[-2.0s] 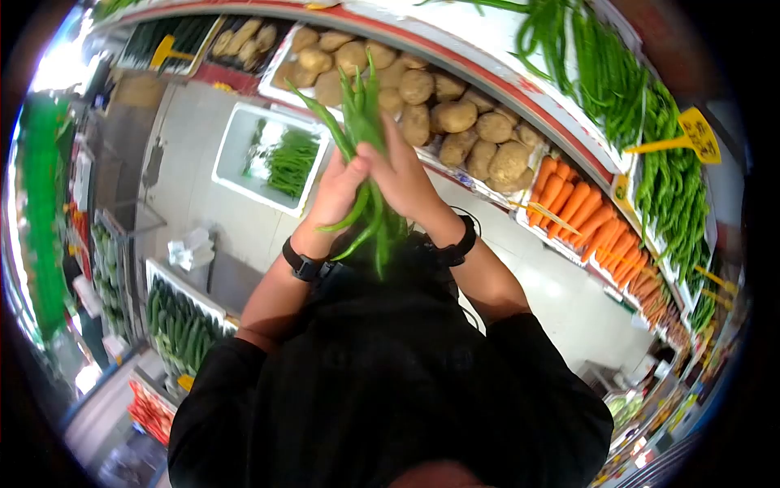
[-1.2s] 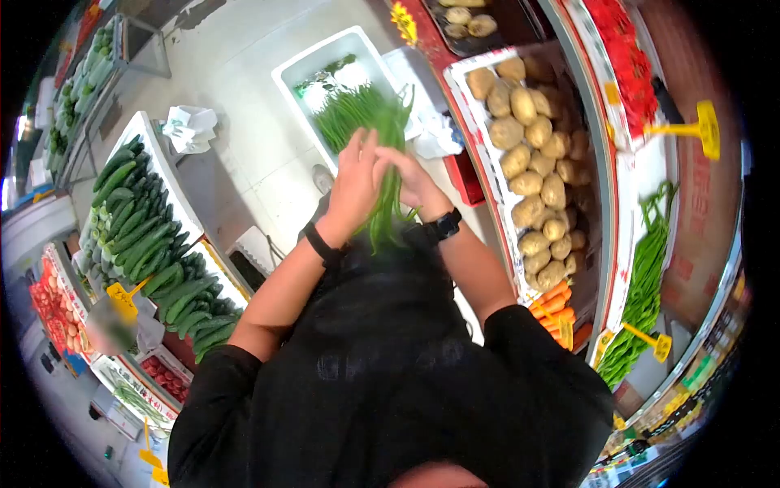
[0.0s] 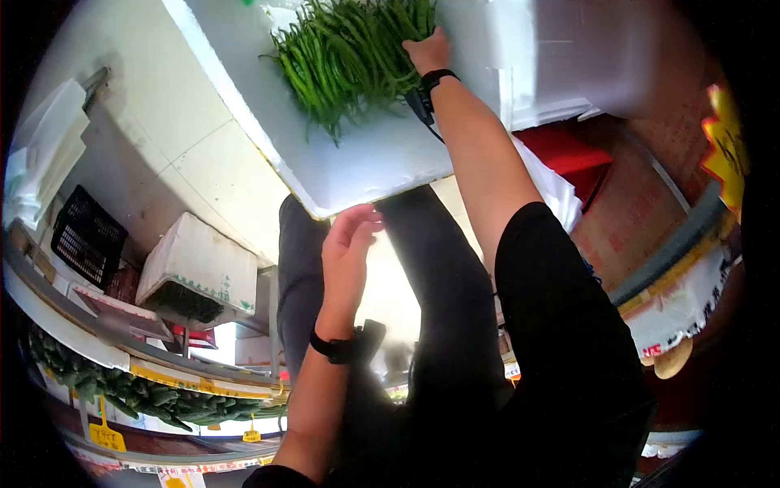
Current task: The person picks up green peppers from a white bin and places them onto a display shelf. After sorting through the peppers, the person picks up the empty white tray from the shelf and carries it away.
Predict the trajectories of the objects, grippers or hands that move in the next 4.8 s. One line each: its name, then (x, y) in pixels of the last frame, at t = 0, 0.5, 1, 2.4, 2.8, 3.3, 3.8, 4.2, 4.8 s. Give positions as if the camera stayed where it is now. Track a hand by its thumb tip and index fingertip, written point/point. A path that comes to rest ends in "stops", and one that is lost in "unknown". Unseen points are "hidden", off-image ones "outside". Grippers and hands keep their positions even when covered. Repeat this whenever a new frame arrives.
bunch of green peppers: (412, 30) (419, 49) (419, 49) hidden hidden hidden hidden hidden hidden
left hand: (369, 223)/(372, 209) (375, 229)/(382, 214) outside (526, 485)/(525, 479) (569, 478)/(568, 473) (611, 479)/(615, 467) (626, 479)/(627, 477) (626, 482)/(625, 480) (640, 474)/(638, 470)
right hand: (406, 43)/(436, 27) (429, 81)/(453, 70) (539, 382)/(521, 375) (515, 468)/(519, 465) (593, 476)/(597, 477) (602, 469)/(606, 465) (616, 470)/(620, 467) (654, 414)/(654, 407) outside

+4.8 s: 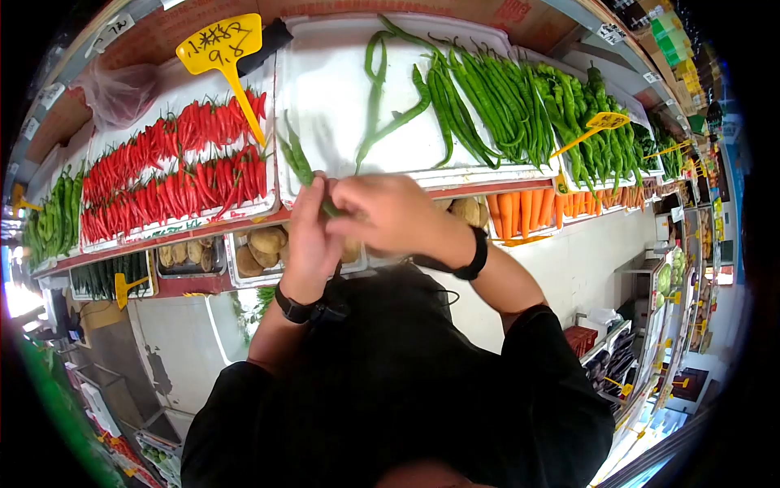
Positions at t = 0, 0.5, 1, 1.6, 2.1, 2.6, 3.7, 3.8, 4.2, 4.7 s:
bunch of green peppers: (312, 187) (280, 213) (317, 201) (305, 229) (314, 218) (361, 213) (359, 221) (358, 220) (346, 219) (344, 218)
left hand: (313, 182)/(327, 175) (295, 204)/(290, 200) (331, 196)/(335, 184) (319, 221)/(317, 205) (314, 197)/(319, 187) (380, 207)/(369, 184) (373, 214)/(372, 204) (372, 219)/(374, 190) (359, 212)/(361, 186) (357, 208)/(358, 183)
right hand: (344, 219)/(352, 205) (355, 110)/(354, 97) (359, 189)/(355, 175) (401, 119)/(396, 118) (407, 175)/(399, 161) (394, 235)/(398, 215) (445, 113)/(462, 108) (437, 112)/(457, 105) (429, 107)/(451, 112) (422, 104)/(438, 99)

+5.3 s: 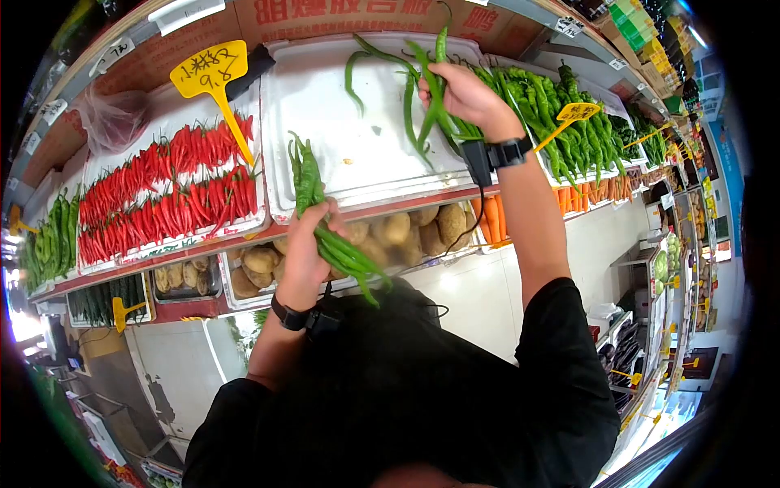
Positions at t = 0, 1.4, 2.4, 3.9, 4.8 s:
curved green pepper: (349, 76) (349, 76) (348, 127) hidden hidden
left hand: (324, 204)/(323, 190) (321, 216)/(319, 197) (311, 183)/(319, 171) (318, 204)/(321, 178) (322, 196)/(326, 174)
right hand: (433, 64)/(421, 74) (338, 110)/(347, 102) (390, 189)/(401, 184) (396, 107)/(410, 115) (428, 99)/(433, 107)

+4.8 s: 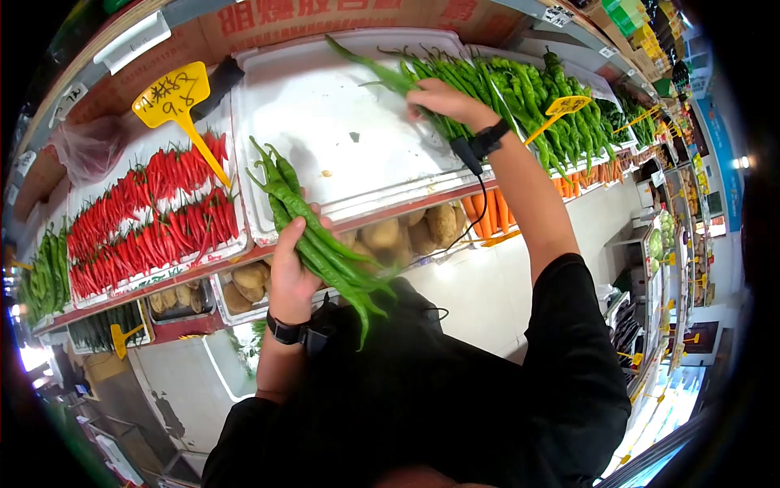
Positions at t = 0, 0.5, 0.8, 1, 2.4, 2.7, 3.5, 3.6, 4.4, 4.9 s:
bunch of green peppers: (311, 238) (307, 236) (300, 239) (299, 237) (414, 280) (446, 313) (333, 469) (315, 477) (245, 399) (267, 364)
small bunch of green peppers: hidden (429, 93) (427, 95) (437, 93) (492, 254) (511, 276) (375, 426) (344, 445) (239, 390) hidden
left hand: (301, 219)/(303, 193) (298, 220)/(300, 193) (289, 221)/(291, 195) (286, 221)/(288, 195) (409, 266)/(408, 251) (438, 301)/(433, 285) (327, 480)/(307, 467) (311, 487)/(293, 476) (244, 397)/(240, 397) (268, 361)/(269, 363)
right hand: (407, 101)/(413, 108) (416, 100)/(432, 89) (418, 107)/(434, 94) (427, 90)/(428, 96) (507, 249)/(509, 239) (521, 262)/(524, 254) (376, 421)/(364, 437) (346, 440)/(340, 455) (241, 394)/(243, 391) (265, 369)/(268, 363)

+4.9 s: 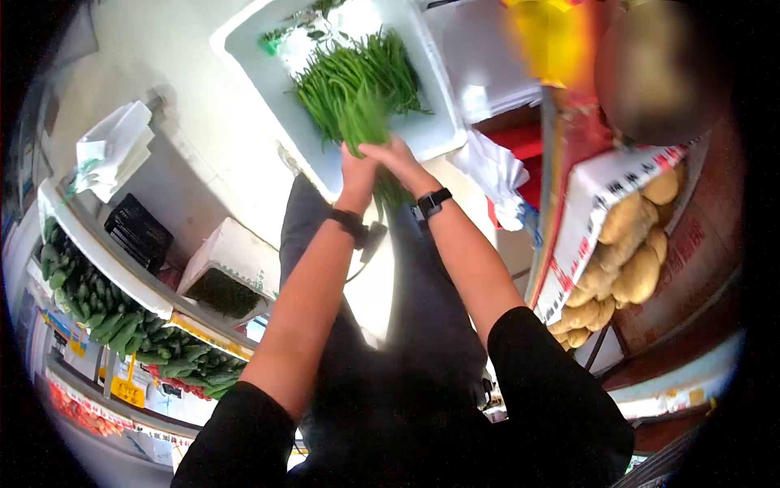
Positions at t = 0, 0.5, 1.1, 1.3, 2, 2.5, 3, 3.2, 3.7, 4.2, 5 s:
bunch of green peppers: (368, 137) (316, 99) (313, 103) (313, 103) hidden hidden hidden hidden hidden hidden hidden
left hand: (381, 145)/(365, 134) (323, 110)/(311, 105) (260, 124)/(267, 116) unknown
right hand: (364, 146)/(366, 133) (313, 106)/(325, 99) (328, 107)/(325, 112) unknown

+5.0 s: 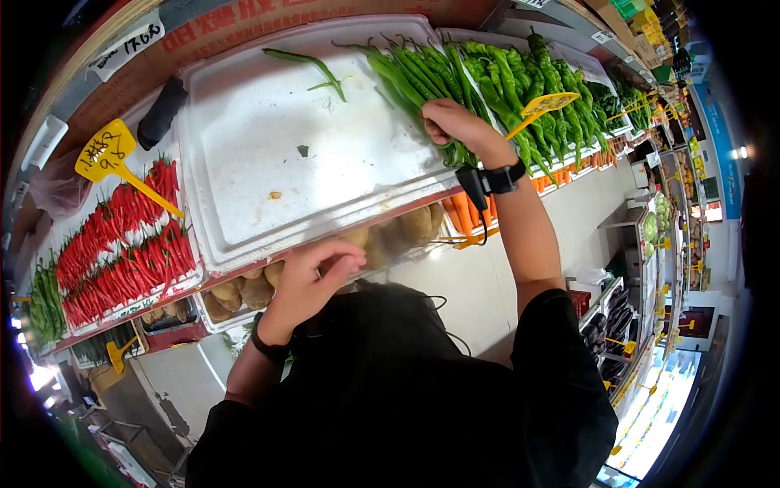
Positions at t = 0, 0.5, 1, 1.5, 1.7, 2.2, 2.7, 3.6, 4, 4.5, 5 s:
bunch of green peppers: (420, 112) (382, 122) (413, 108) (370, 192) (355, 200) (324, 218) (321, 209) (294, 235) (287, 240) (300, 203) (339, 208)
long green pepper: (310, 61) (310, 61) (310, 61) (310, 61) (310, 61) (310, 61) (310, 61) (310, 61) (291, 65) (304, 172) (329, 172)
left hand: (352, 261)/(358, 254) (396, 228)/(407, 226) (351, 190)/(359, 172) (365, 189)/(374, 177) (353, 196)/(368, 186) (325, 223)/(335, 205) (323, 204)/(334, 193) (313, 238)/(313, 230) (285, 238)/(299, 231) (319, 213)/(312, 193) (368, 231)/(356, 208)
right hand: (422, 113)/(423, 124) (378, 135)/(392, 133) (415, 129)/(411, 142) (403, 197)/(402, 194) (374, 203)/(380, 193) (416, 110)/(425, 104) (412, 115)/(417, 121) (312, 64)/(327, 53) (293, 73)/(306, 76) (325, 198)/(339, 200) (342, 197)/(359, 203)

